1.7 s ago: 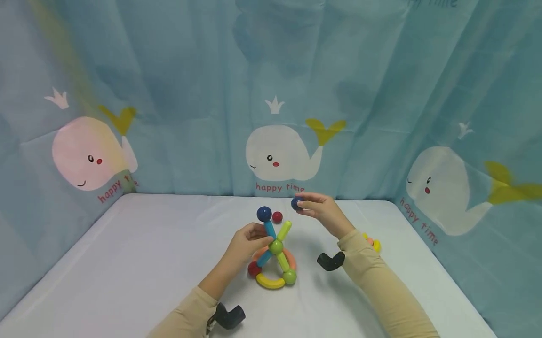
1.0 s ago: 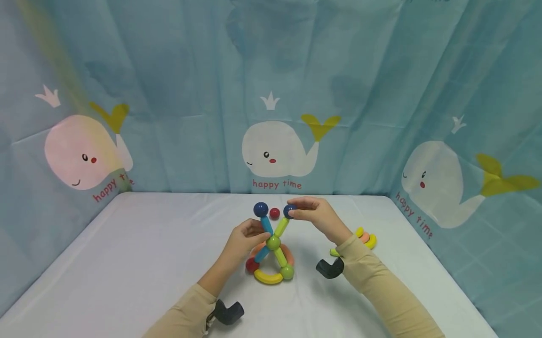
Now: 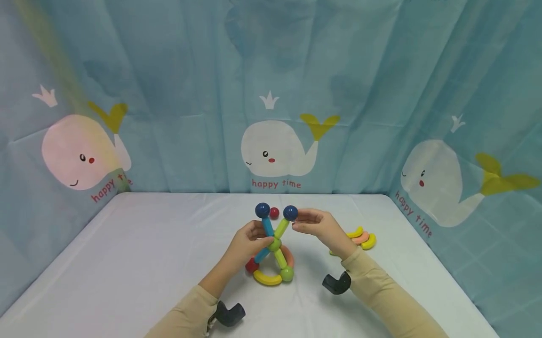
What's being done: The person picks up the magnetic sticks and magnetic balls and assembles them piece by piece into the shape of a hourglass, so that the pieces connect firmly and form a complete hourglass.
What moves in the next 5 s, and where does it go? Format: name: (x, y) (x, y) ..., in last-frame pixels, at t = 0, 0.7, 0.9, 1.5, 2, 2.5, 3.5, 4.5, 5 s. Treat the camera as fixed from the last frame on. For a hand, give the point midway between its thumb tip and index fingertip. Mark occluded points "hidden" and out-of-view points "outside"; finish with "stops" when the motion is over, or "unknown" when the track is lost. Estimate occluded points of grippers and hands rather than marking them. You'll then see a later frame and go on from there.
yellow curved magnetic stick: (371, 242) (371, 242) (371, 242) (368, 244) (338, 213) (299, 201) (288, 198) (281, 205) (281, 205)
right hand: (289, 220) (370, 231) (376, 238) (373, 239) (335, 211) (294, 197) (282, 198) (274, 205) (273, 206)

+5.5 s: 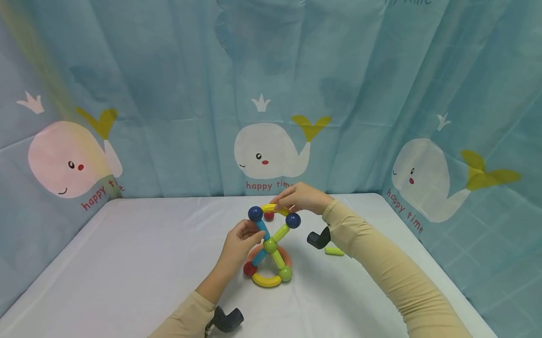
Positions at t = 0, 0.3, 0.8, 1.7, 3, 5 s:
dark blue magnetic ball: (293, 221) (293, 221) (293, 221) (278, 208) stops
yellow curved magnetic stick: (275, 207) (276, 208) (277, 208) (258, 205) stops
light green straight magnetic stick: (335, 251) (335, 251) (335, 251) (335, 251) (295, 238) (270, 234)
left hand: (258, 230) (261, 237) (264, 240) (260, 242) (240, 217) (243, 217)
right hand: (268, 208) (286, 216) (278, 263) (304, 237) (290, 230) (265, 208)

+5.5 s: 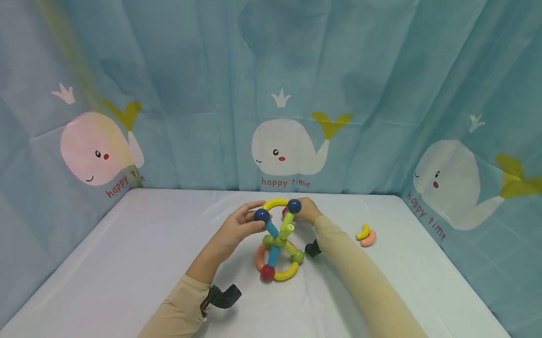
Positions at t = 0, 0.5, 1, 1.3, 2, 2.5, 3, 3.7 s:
red magnetic ball: (285, 213) (309, 214) (303, 220) (299, 222) stops
right hand: (283, 211) (304, 213) (295, 217) (291, 219) (287, 224) (287, 224) (296, 257) (291, 253)

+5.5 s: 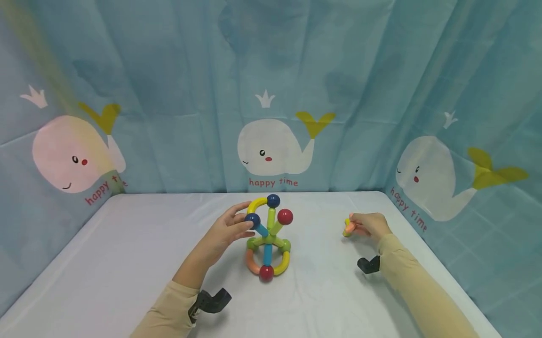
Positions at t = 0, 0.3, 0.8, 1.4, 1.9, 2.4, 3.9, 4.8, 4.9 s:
red magnetic ball: (285, 217) (285, 217) (285, 217) (285, 217) (285, 217) (285, 217) (290, 227) (291, 225) (292, 221)
peach curved magnetic stick: (350, 227) (325, 211) (301, 203) (296, 203) (296, 206) (294, 205) (290, 210) (287, 207) (284, 204)
left hand: (246, 214) (246, 213) (246, 214) (246, 214) (245, 202) (264, 199) (265, 201) (243, 248) (242, 252)
right hand: (348, 220) (319, 205) (293, 197) (290, 198) (287, 199) (285, 199) (280, 205) (282, 245) (279, 242)

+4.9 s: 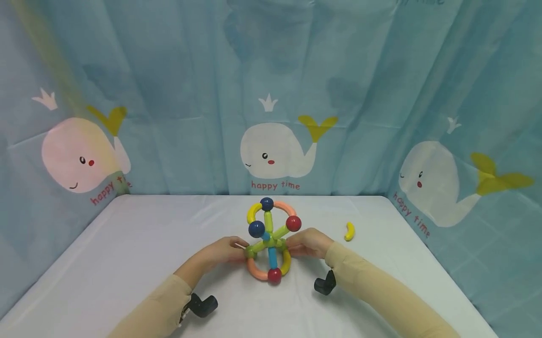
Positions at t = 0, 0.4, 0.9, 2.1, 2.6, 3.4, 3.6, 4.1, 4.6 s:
dark blue magnetic ball: (267, 204) (262, 206) (261, 206) (254, 205) stops
yellow curved magnetic stick: (253, 210) (251, 216) (252, 219) stops
light green straight magnetic stick: (280, 232) (281, 230) (281, 231) (281, 220) stops
red magnetic ball: (293, 223) (294, 220) (293, 220) (289, 207) stops
peach curved magnetic stick: (285, 207) (281, 205) (281, 206) (272, 199) stops
yellow curved magnetic stick: (350, 232) (350, 232) (350, 232) (350, 232) (350, 233) (307, 224) (298, 223) (289, 224) (288, 223)
left hand: (243, 254) (236, 241) (249, 208) (245, 209) stops
right hand: (280, 244) (283, 253) (283, 263) (345, 220) (353, 231) (302, 222) (295, 221) (286, 221) (286, 220)

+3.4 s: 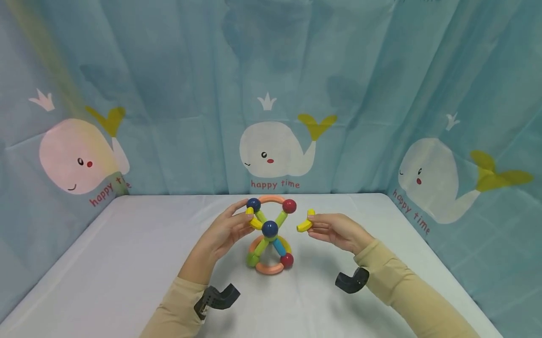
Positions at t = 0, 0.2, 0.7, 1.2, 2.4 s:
yellow curved magnetic stick: (307, 223) (298, 221) (289, 222) stops
left hand: (244, 209) (244, 209) (244, 209) (244, 209) (228, 220)
right hand: (302, 220) (295, 220) (286, 219) (286, 219) (295, 225)

